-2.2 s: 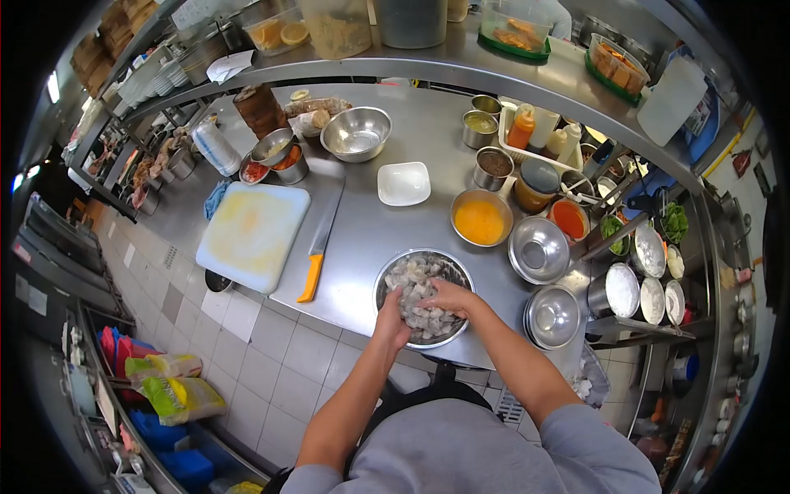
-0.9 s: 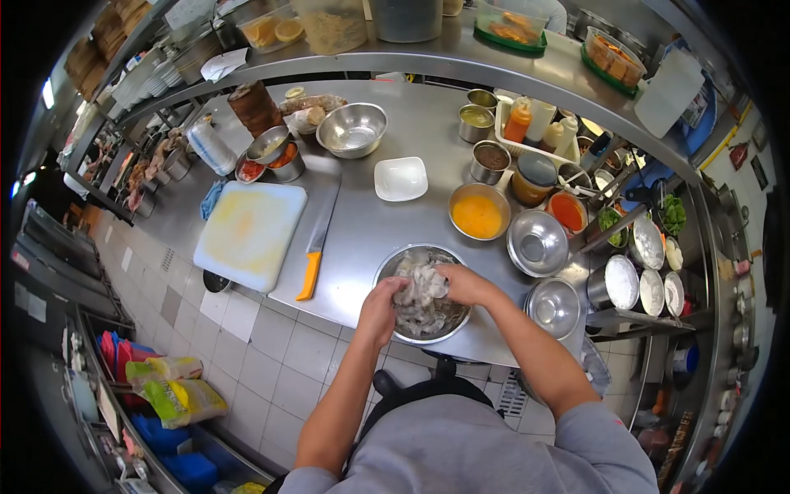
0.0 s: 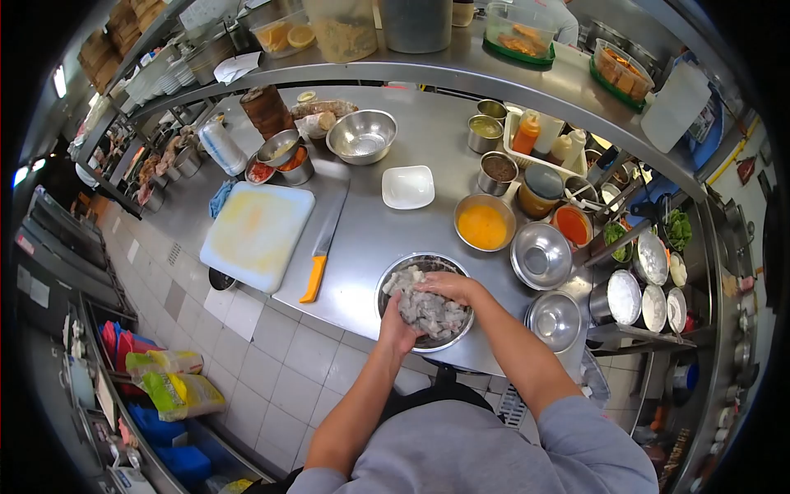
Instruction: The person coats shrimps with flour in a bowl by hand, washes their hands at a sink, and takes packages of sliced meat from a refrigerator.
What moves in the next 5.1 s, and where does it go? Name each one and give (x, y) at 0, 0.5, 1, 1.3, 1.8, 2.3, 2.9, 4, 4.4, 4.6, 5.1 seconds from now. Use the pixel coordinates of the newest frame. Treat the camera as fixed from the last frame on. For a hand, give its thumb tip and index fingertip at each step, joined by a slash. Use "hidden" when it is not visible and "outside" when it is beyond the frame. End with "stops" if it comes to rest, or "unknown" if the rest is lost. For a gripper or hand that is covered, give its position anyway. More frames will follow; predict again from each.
left hand: (401, 288)/(418, 284) (404, 270)/(411, 268) (414, 285)/(423, 281) (402, 287)/(410, 276) (391, 299)/(396, 294) (397, 292)/(416, 286) (386, 270)/(406, 272) (385, 274)/(406, 271) (387, 287)/(392, 286) (396, 286)/(412, 290) (385, 282)/(406, 278)
right hand: (414, 284)/(416, 280) (435, 302)/(423, 269) (420, 308)/(429, 286) (429, 290)/(425, 265) (426, 293)/(410, 276) (418, 297)/(415, 285) (435, 289)/(423, 263) (436, 289)/(427, 266) (428, 290)/(417, 271) (419, 289)/(436, 269) (428, 299)/(418, 274)

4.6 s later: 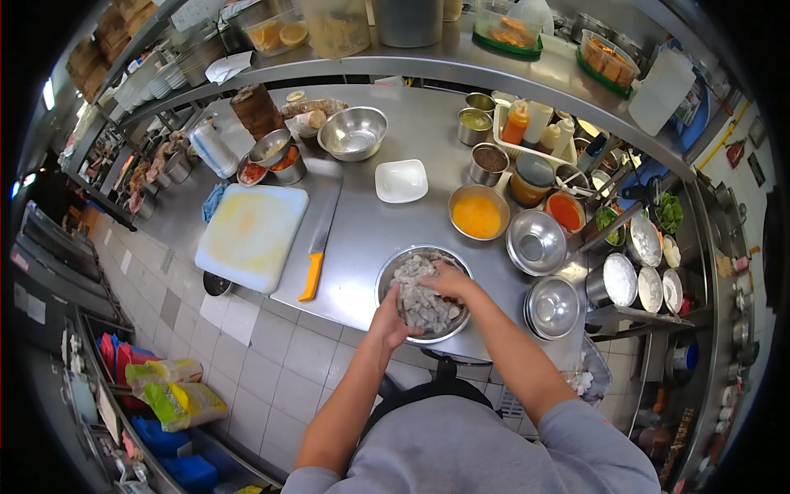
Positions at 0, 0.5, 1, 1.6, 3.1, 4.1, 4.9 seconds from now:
left hand: (396, 278)/(411, 282) (385, 274)/(406, 269) (400, 265)/(404, 266) (398, 279)/(410, 276) (385, 268)/(407, 266) (411, 273)/(424, 277) (395, 263)/(412, 264)
right hand: (418, 280)/(433, 260) (429, 289)/(417, 265) (440, 306)/(443, 294) (423, 297)/(420, 276) (431, 277)/(423, 253) (422, 302)/(422, 285) (435, 284)/(423, 262)

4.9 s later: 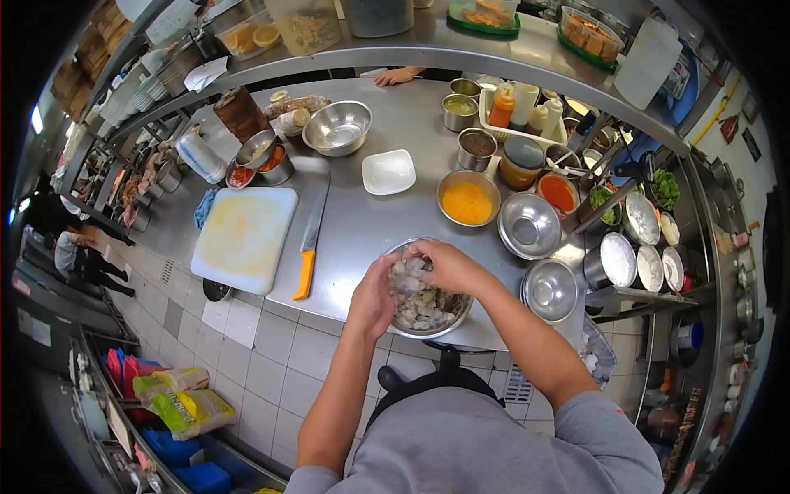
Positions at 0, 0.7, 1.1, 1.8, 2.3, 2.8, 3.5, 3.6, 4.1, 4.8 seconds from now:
left hand: (381, 255)/(400, 255) (392, 274)/(409, 272) (383, 263)/(403, 262) (396, 258)/(403, 264) (399, 259)/(415, 260) (402, 268)/(409, 257) (390, 284)/(394, 282) (386, 289)/(390, 285) stops
right hand: (425, 274)/(411, 253) (424, 285)/(412, 267) (433, 278)/(419, 257) (430, 290)/(426, 255) (409, 289)/(416, 263) (432, 267)/(429, 244) (424, 269)/(419, 255) (425, 268)/(418, 257) (425, 256)/(416, 245) (540, 267)/(535, 257)

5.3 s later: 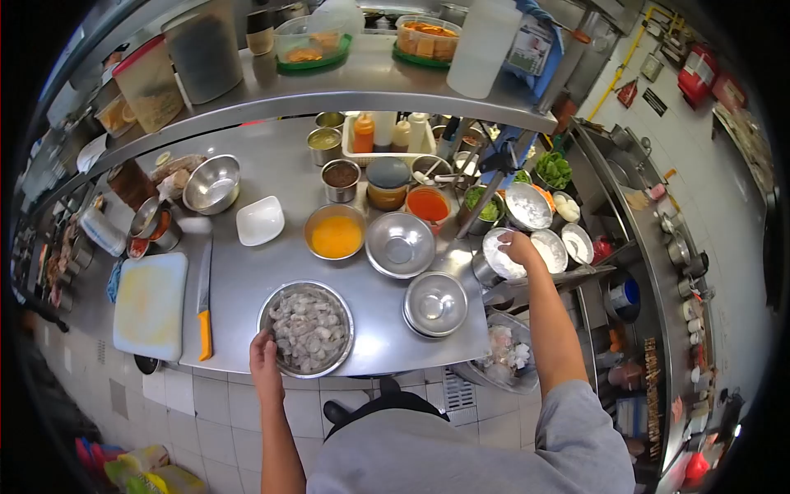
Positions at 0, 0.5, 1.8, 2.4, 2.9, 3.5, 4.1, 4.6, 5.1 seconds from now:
left hand: (270, 340)/(265, 329) (269, 340)/(264, 328) (252, 340)/(257, 329) (269, 311)/(279, 313) (260, 315)/(279, 312) (263, 336)/(280, 332) (260, 331)/(277, 320) (253, 328)/(264, 317) (266, 325)/(282, 315)
right hand: (498, 246)/(500, 236) (496, 268)/(500, 256) (291, 307)/(281, 301) (309, 324)/(316, 302) (305, 324)/(293, 305) (303, 328)/(306, 300) (307, 342)/(292, 313) (294, 305)/(281, 293) (294, 325)/(295, 309)

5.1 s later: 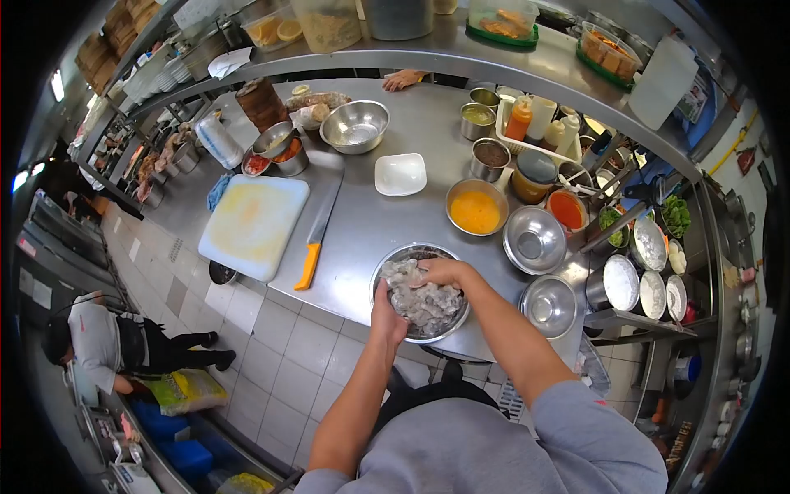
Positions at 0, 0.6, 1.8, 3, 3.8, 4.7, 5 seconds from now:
right hand: (411, 285)/(414, 269) (440, 293)/(427, 270) (437, 283)/(424, 249) (426, 288)/(414, 259) (419, 319)/(428, 265) (430, 283)/(420, 258) (445, 328)/(441, 296)

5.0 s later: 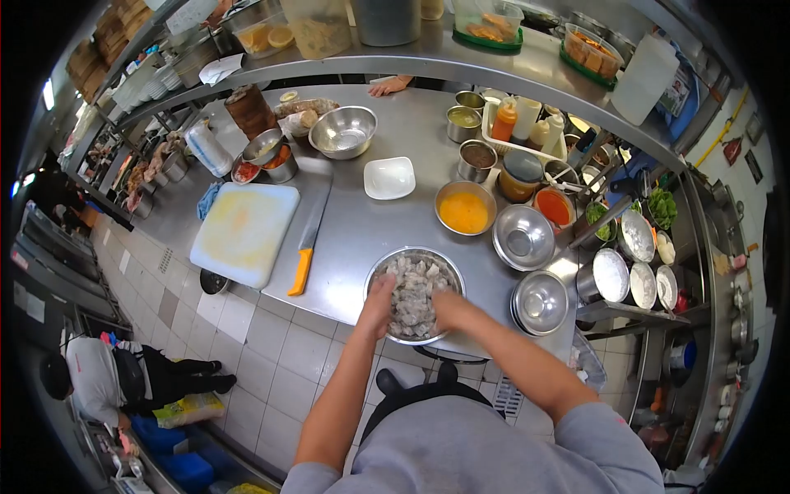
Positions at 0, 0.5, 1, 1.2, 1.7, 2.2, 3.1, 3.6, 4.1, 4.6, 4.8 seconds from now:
left hand: (391, 273)/(395, 271) (384, 277)/(402, 276) (383, 277)/(396, 270) (381, 292)/(387, 284) (382, 285)/(394, 277) (373, 281)/(384, 272) (384, 297)/(396, 287) (398, 271)/(409, 274) (382, 270)/(397, 266) (390, 287)/(402, 288) (392, 284)/(410, 285)
right hand: (439, 327)/(434, 296) (415, 314)/(417, 284) (429, 303)/(406, 283) (420, 302)/(397, 280) (409, 306)/(407, 280) (421, 274)/(406, 262) (422, 308)/(407, 294) (419, 283)/(435, 274) (421, 296)/(411, 269) (422, 302)/(430, 278) (414, 295)/(422, 285)

